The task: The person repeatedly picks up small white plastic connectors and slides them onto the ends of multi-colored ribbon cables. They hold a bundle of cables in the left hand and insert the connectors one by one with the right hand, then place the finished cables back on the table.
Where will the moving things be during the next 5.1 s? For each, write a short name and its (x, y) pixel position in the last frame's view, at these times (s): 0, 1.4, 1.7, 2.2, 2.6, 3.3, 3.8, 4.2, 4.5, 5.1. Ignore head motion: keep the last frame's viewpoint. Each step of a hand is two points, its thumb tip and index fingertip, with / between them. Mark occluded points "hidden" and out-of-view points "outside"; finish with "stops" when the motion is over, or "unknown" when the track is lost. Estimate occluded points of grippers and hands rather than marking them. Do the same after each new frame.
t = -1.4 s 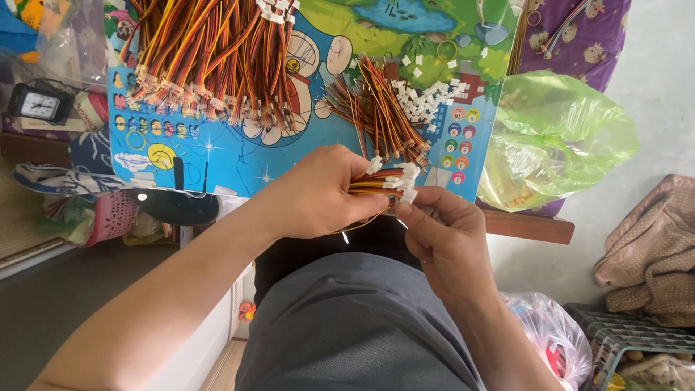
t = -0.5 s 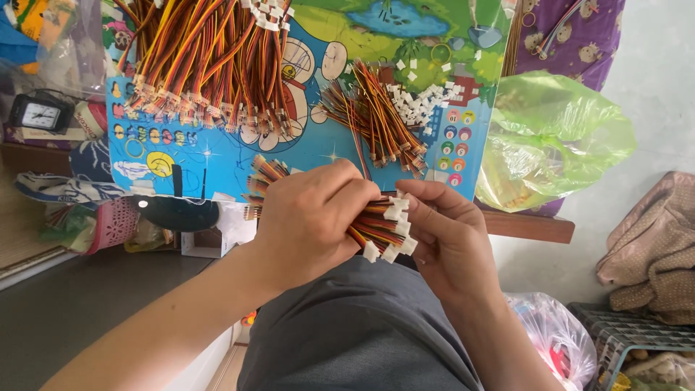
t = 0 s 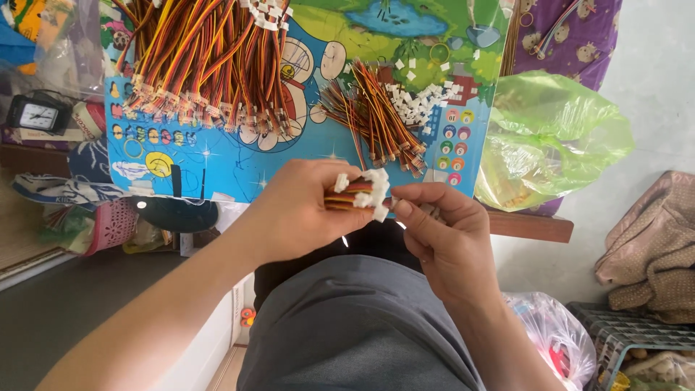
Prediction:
bundle of ribbon cables with white connectors: (331, 195) (321, 186) (316, 164) (297, 150) (331, 187) (331, 183) (325, 178) (327, 184) (327, 193) (339, 186)
red, yellow and brown ribbon cable: (357, 149) (365, 145) (366, 163) (343, 182) (379, 183) (344, 215) (333, 212) (332, 218) (327, 229) (336, 220)
small white plastic connector: hidden hidden hidden hidden hidden (384, 165) (381, 173) (382, 180) (375, 206) (392, 200)
left hand: (371, 214)/(367, 207) (369, 193)/(353, 206) (376, 164)/(345, 184) (349, 123)/(350, 134) (387, 199)/(373, 214) (376, 175)/(362, 189) (379, 172)/(366, 184) (380, 178)/(357, 197) (381, 204)/(366, 213) (381, 223)/(365, 226)
right hand: (400, 207)/(396, 197) (366, 208)/(356, 217) (370, 211)/(360, 217) (345, 251)/(339, 253) (406, 170)/(390, 172) (395, 166)/(385, 148) (387, 176)/(381, 170) (387, 188)/(386, 174) (379, 200)/(374, 193) (397, 208)/(393, 193)

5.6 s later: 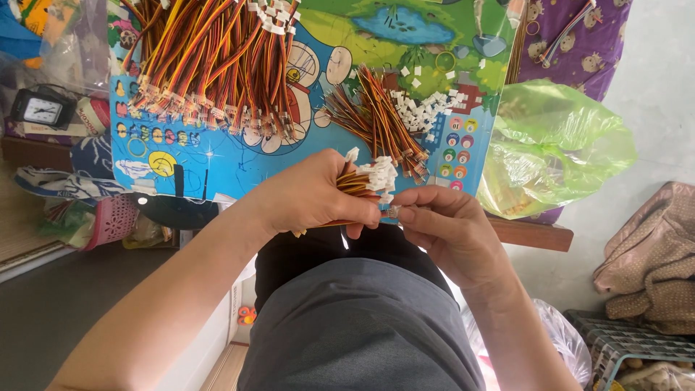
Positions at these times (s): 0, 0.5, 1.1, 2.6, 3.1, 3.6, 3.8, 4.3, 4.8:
bundle of ribbon cables with white connectors: (347, 188) (358, 190) (352, 194) (331, 179) (299, 145) (330, 188) (329, 189) (328, 189) (334, 196)
red, yellow and brown ribbon cable: (339, 223) (382, 213) hidden hidden hidden hidden hidden hidden hidden
red, yellow and brown ribbon cable: hidden hidden hidden (375, 154) (348, 177) (338, 239) (334, 232) (331, 224) (339, 233)
small white plastic connector: hidden hidden hidden hidden hidden hidden hidden (400, 186) (394, 210)
left hand: (379, 225)/(370, 227) (373, 219)/(362, 224) (378, 209)/(367, 221) (371, 165)/(368, 177) (345, 118)/(344, 123) (392, 195)/(386, 190) (392, 186)/(390, 187) (372, 201)/(366, 201) (382, 219)/(375, 221)
right hand: (402, 219)/(399, 203) (398, 214)/(398, 201) (391, 207)/(400, 198) (374, 183)/(375, 186) (358, 242)/(358, 240) (393, 168)/(380, 174) (391, 169)/(378, 170) (405, 191)/(392, 174) (395, 218)/(393, 198)

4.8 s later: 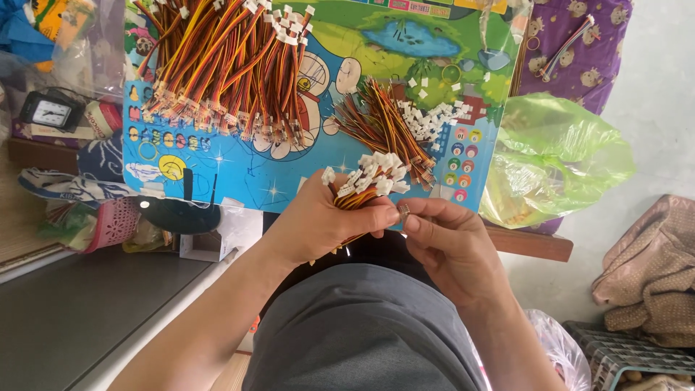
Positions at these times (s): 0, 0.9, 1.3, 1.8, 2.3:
bundle of ribbon cables with white connectors: (350, 201) (364, 199) (372, 201) (363, 197) (360, 203)
red, yellow and brown ribbon cable: (352, 238) (400, 225) hidden hidden hidden
left hand: (395, 224)/(389, 226) (399, 236)/(388, 239) (398, 219)/(374, 226) (380, 216)/(353, 227) (376, 218)/(348, 226)
right hand: (406, 225)/(404, 204) (418, 233)/(419, 214) (403, 221)/(409, 214) (396, 218)/(404, 216) (387, 225)/(389, 215)

